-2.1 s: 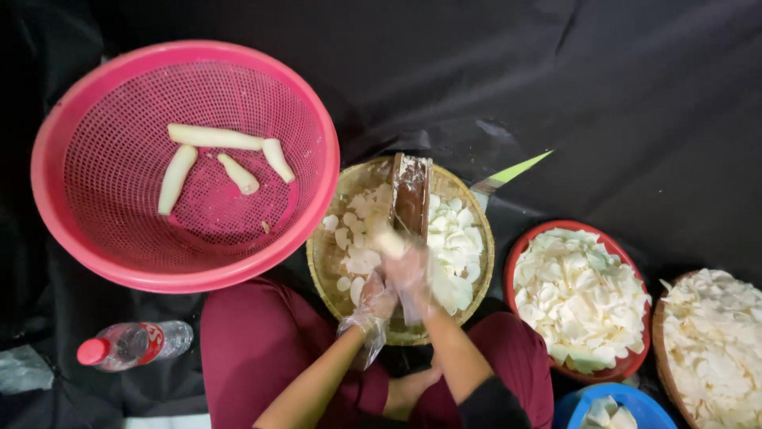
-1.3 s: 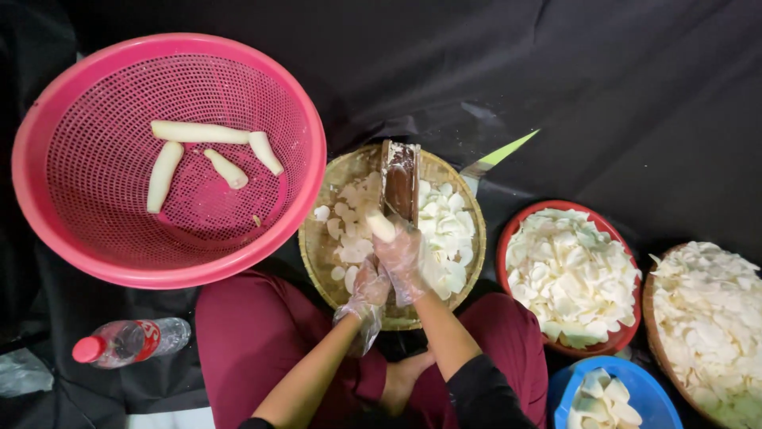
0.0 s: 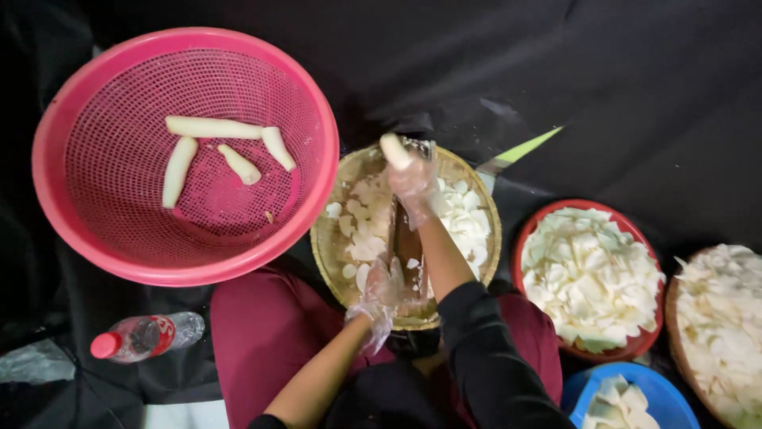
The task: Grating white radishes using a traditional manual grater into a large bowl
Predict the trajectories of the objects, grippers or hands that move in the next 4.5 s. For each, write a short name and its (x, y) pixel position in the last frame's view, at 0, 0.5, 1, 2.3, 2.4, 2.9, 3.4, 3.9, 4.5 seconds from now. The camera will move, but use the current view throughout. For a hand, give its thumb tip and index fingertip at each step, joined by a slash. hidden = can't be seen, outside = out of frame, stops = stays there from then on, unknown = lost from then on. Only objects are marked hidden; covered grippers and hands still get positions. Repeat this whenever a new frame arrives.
peeled white radish: (396, 153) (430, 207) (415, 234) (396, 253) (390, 265) (403, 171) (396, 174) (395, 269) (401, 266)
left hand: (394, 259)/(388, 256) (398, 257)/(391, 253) (399, 258)/(393, 255) (404, 260)/(396, 252) (404, 259)/(396, 254) (398, 262)/(392, 259) (395, 265)/(389, 262) (399, 268)/(391, 266) (402, 274)/(390, 258)
right hand: (399, 156)/(404, 157) (419, 211)/(423, 192) (395, 220)/(402, 222) (372, 241)/(385, 231) (370, 251)/(385, 247) (396, 172)/(406, 168) (399, 153)/(410, 158) (377, 252)/(396, 243) (402, 218)/(421, 211)

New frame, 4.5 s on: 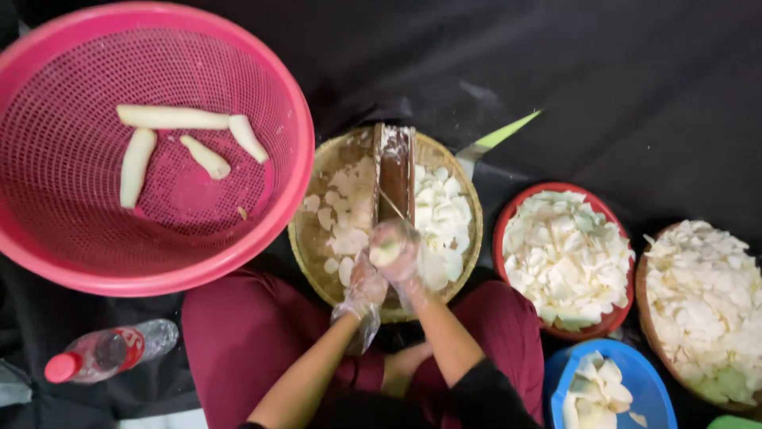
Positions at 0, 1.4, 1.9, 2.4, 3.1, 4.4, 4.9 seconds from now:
peeled white radish: (385, 251) (377, 234) (390, 163) (473, 230) (458, 228) (389, 235) (376, 149)
left hand: (386, 259)/(373, 243) (381, 250)/(370, 246) (379, 246)/(370, 240) (394, 262)/(384, 236) (375, 241)/(367, 243) (389, 258)/(382, 260) (381, 256)/(374, 257)
right hand: (384, 203)/(403, 195) (357, 223)/(377, 215) (374, 161)/(383, 152) (487, 206)/(471, 216) (465, 208)/(456, 216) (374, 223)/(389, 220) (375, 152)/(388, 141)

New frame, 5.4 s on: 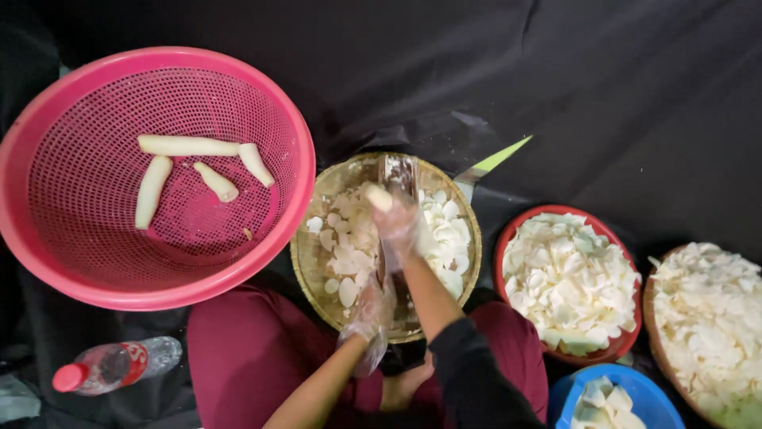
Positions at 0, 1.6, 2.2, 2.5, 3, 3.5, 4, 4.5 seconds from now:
peeled white radish: (380, 199) (371, 185) (377, 189) (382, 237) (371, 192) (370, 209) (376, 243) (369, 209)
left hand: (388, 277)/(380, 274) (382, 275)/(374, 276) (381, 275)/(377, 273) (385, 273)/(379, 272) (381, 276)/(372, 280) (379, 300)/(375, 280) (386, 282)/(381, 281) (385, 284)/(376, 282)
right hand: (379, 199)/(393, 190) (390, 190)/(393, 199) (376, 186)/(381, 190) (371, 233)/(381, 232) (385, 189)/(388, 199) (382, 214)/(385, 219) (370, 232)/(384, 227) (364, 207)/(378, 207)

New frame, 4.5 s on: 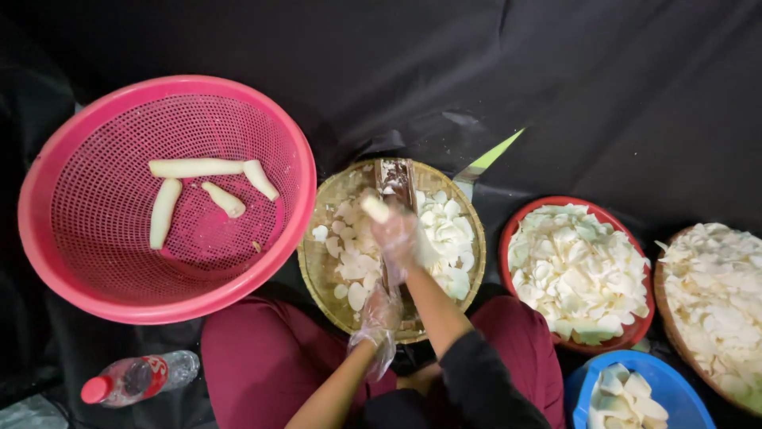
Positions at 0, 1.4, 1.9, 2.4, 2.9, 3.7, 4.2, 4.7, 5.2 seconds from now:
peeled white radish: (377, 211) (373, 196) (378, 190) (379, 237) (372, 193) (422, 225) (379, 189) (390, 225) (385, 156)
left hand: (399, 284)/(389, 283) (391, 278)/(383, 277) (396, 283)/(388, 281) (384, 280)/(388, 284) (390, 282)/(382, 284) (386, 277)/(375, 271) (388, 282)/(379, 282) (389, 279)/(381, 286) (391, 287)/(382, 289)
right hand: (372, 209)/(387, 208) (373, 183)/(384, 180) (375, 190)/(382, 191) (374, 233)/(384, 232) (371, 197)/(382, 198) (398, 226)/(417, 219) (394, 182)/(399, 190) (387, 219)/(395, 221) (386, 156)/(393, 155)

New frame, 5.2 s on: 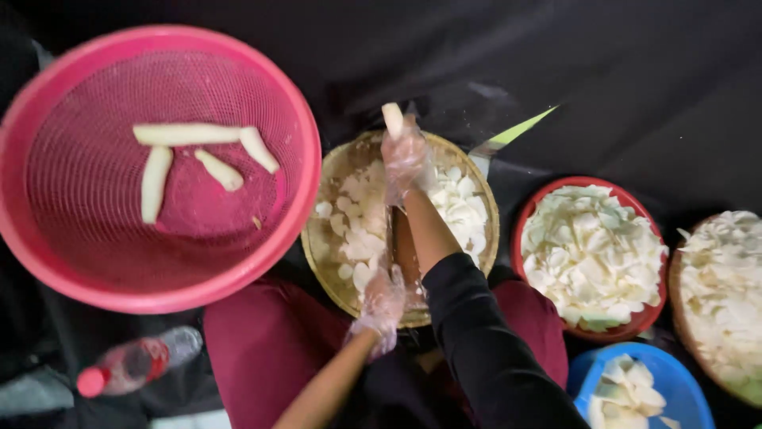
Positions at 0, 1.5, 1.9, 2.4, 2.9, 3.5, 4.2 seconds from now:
peeled white radish: (394, 122) (387, 136) (384, 167) (382, 121) (428, 211) (441, 218) (432, 233)
wooden manual grater: (406, 220) (404, 211) (405, 202) (400, 214) stops
left hand: (396, 262)/(386, 263) (395, 258)/(386, 253) (395, 239)/(388, 256) (395, 253)/(387, 262) (387, 251)/(376, 241) (389, 251)/(380, 254) (396, 256)/(391, 254)
right hand: (395, 121)/(403, 120) (382, 144)/(394, 143) (383, 163)/(392, 166) (379, 122)/(387, 124) (400, 203)/(410, 192) (434, 190)/(452, 189) (422, 210)/(438, 202)

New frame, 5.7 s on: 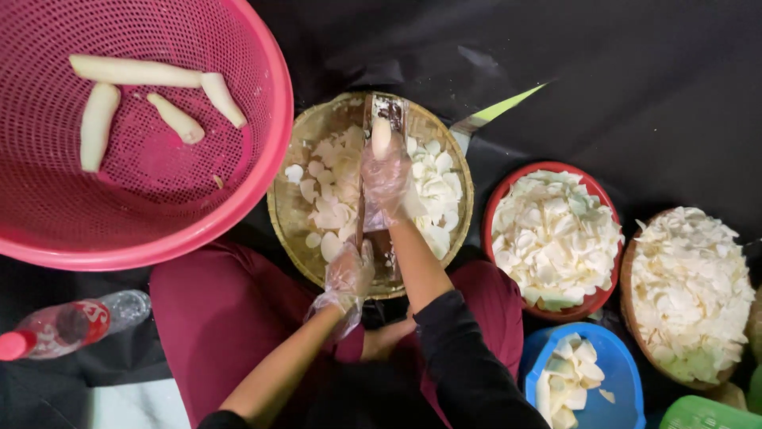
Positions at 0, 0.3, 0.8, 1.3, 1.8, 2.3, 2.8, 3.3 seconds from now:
peeled white radish: (381, 141) (383, 98) (380, 164) (381, 100) (384, 162) (373, 138) (370, 117) (370, 142)
right hand: (375, 135)/(387, 129) (377, 101)/(387, 99) (372, 161)/(384, 162) (376, 109)/(385, 104) (370, 164)/(381, 158) (366, 133)/(374, 137) (364, 124)/(376, 118) (364, 147)/(378, 143)

